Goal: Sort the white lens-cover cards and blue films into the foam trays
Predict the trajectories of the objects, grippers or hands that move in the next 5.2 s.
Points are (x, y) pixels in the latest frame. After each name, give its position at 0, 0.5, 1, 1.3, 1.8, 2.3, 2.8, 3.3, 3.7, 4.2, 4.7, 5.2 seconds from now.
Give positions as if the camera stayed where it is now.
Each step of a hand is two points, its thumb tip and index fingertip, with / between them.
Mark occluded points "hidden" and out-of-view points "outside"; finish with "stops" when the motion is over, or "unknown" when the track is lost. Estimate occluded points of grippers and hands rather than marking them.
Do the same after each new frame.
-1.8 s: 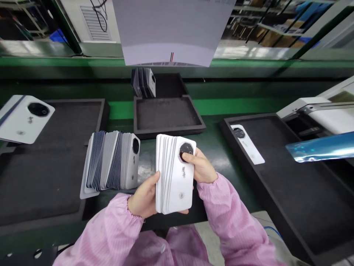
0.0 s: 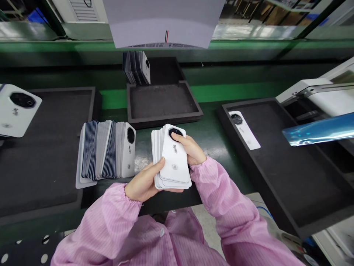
stack of white phone back covers: (170, 157) (173, 157) (175, 156) (175, 155) (178, 162) (182, 161) (183, 159) (187, 162) (187, 161) (186, 168) (175, 172) (163, 157)
left hand: (166, 158)/(180, 159) (175, 181)/(182, 162) (175, 183)/(183, 163) (175, 174)/(182, 159) (169, 186)/(188, 174) (177, 169)/(177, 160) (173, 167)/(175, 157) (174, 168)/(178, 158) (174, 170)/(180, 164) (175, 177)/(179, 162) (163, 174)/(190, 176) (164, 165)/(160, 148)
right hand: (171, 134)/(169, 135) (178, 130)/(173, 131) (182, 129)/(176, 130) (185, 128)/(177, 131) (198, 138)/(168, 127) (191, 149)/(171, 126) (200, 150)/(180, 119) (203, 172)/(186, 131) (205, 156)/(185, 119) (196, 149)/(167, 131) (185, 154)/(168, 129) (170, 150)/(167, 147)

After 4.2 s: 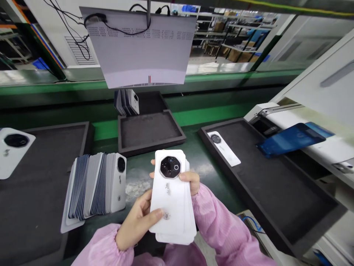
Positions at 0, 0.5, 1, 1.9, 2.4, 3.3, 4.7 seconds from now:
stack of white phone back covers: (173, 197) (163, 202) (153, 187) (148, 181) (149, 179) (147, 180) (148, 177)
white phone back cover with blue-filmed underside: hidden hidden (155, 183) (207, 159) (205, 161) (181, 160) (177, 168)
left hand: (164, 208)/(168, 190) (153, 206)/(178, 204) (153, 196)/(152, 176) (151, 193)/(153, 174) (151, 192)/(153, 173) (150, 192)/(148, 171) (153, 191)/(147, 172)
right hand: (179, 177)/(155, 161) (170, 183)/(156, 160) (158, 179)/(157, 176) (191, 151)/(187, 149) (193, 150)/(180, 156) (187, 156)/(188, 151) (182, 162)/(183, 155)

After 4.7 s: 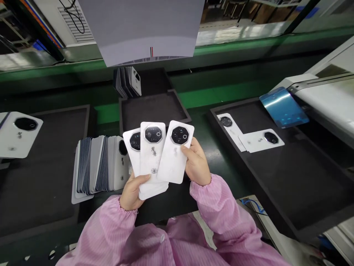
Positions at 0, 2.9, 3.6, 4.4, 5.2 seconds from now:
stack of white phone back covers: (147, 160) (137, 162) (149, 166) (148, 164) (151, 169)
white phone back cover with blue-filmed underside: (175, 151) (117, 77) (120, 85) (120, 85) (125, 89)
left hand: (151, 173)/(146, 155) (138, 174)/(145, 163) (145, 172)/(147, 154) (149, 176)/(145, 156) (151, 190)/(152, 162)
right hand: (182, 145)/(183, 137) (126, 78)/(126, 77) (155, 152)/(151, 148) (153, 148)/(151, 143) (123, 80)/(127, 80)

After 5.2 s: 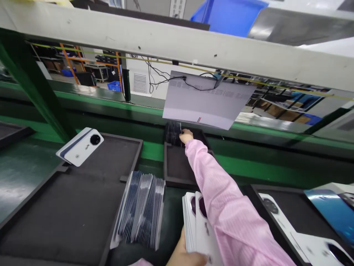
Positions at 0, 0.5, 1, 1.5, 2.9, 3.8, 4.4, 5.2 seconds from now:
stack of white phone back covers: (198, 229) (199, 229) (194, 218) (196, 218) (201, 215) (202, 220) (203, 223) (204, 226)
white phone back cover with blue-filmed underside: (181, 135) (242, 181) (229, 257) outside outside outside (269, 263) (246, 243)
left hand: (204, 263)/(195, 218) (204, 246)/(190, 209) (205, 243)/(189, 205) (208, 244)/(194, 207) (203, 232)/(191, 203) (213, 247)/(194, 205) (211, 249)/(196, 208) (211, 254)/(200, 211)
right hand: (180, 128)/(182, 128) (239, 183)/(240, 177) outside/(212, 248) outside/(230, 256) (260, 227)/(258, 231) (246, 219)/(254, 230) (240, 200)/(240, 196) (226, 191)/(233, 194)

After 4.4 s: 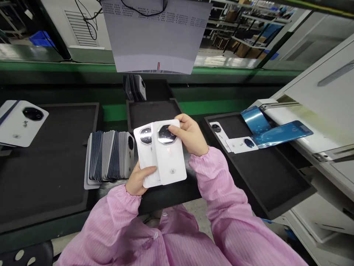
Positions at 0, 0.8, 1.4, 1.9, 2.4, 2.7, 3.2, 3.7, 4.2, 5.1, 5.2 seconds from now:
stack of white phone back covers: (155, 155) (155, 156) (157, 158) (159, 158) (158, 157) (151, 154) (144, 152) (145, 153) (142, 150) (140, 150) (140, 151)
white phone back cover with blue-filmed underside: (169, 151) (163, 150) (160, 151) (161, 151) (163, 149) (156, 145) (150, 141) stops
left hand: (157, 166)/(152, 148) (157, 169)/(154, 149) (161, 173)/(156, 150) (159, 172)/(156, 152) (161, 177)/(158, 151) (155, 176)/(151, 150) (152, 173)/(145, 150) (153, 171)/(145, 148) (152, 169)/(142, 147) (148, 163)/(138, 143) (148, 163)/(138, 143)
right hand: (170, 126)/(174, 125) (165, 125)/(172, 126) (159, 130)/(170, 126) (160, 127)/(169, 126) (164, 124)/(172, 125) (157, 119)/(164, 119) (150, 116)/(156, 116) (149, 118)/(154, 118) (150, 117)/(157, 116) stops

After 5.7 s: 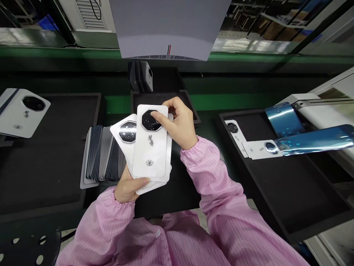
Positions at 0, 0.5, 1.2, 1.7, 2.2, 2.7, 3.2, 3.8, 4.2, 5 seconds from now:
stack of white phone back covers: (142, 153) (141, 153) (141, 152) (140, 153) (138, 152) (146, 156) (151, 157) (148, 153) (146, 151) (136, 150)
white phone back cover with blue-filmed underside: (151, 142) (150, 142) (151, 143) (156, 133) (162, 141) (179, 133) (165, 147) (173, 130) (172, 131) (167, 147)
left hand: (151, 177)/(141, 144) (152, 176)/(141, 144) (154, 176)/(140, 145) (153, 175)/(141, 144) (150, 172)/(140, 143) (153, 171)/(146, 147) (153, 166)/(146, 145) (150, 166)/(142, 147) (149, 166)/(141, 146) (146, 163)/(134, 147)
right hand: (153, 113)/(163, 112) (152, 115)/(161, 114) (152, 115)/(160, 114) (165, 105)/(169, 105) (160, 108)/(166, 112) (178, 96)/(176, 103) (154, 119)/(158, 119) (175, 99)/(179, 101) (171, 102)/(175, 104) (156, 120)/(160, 117)

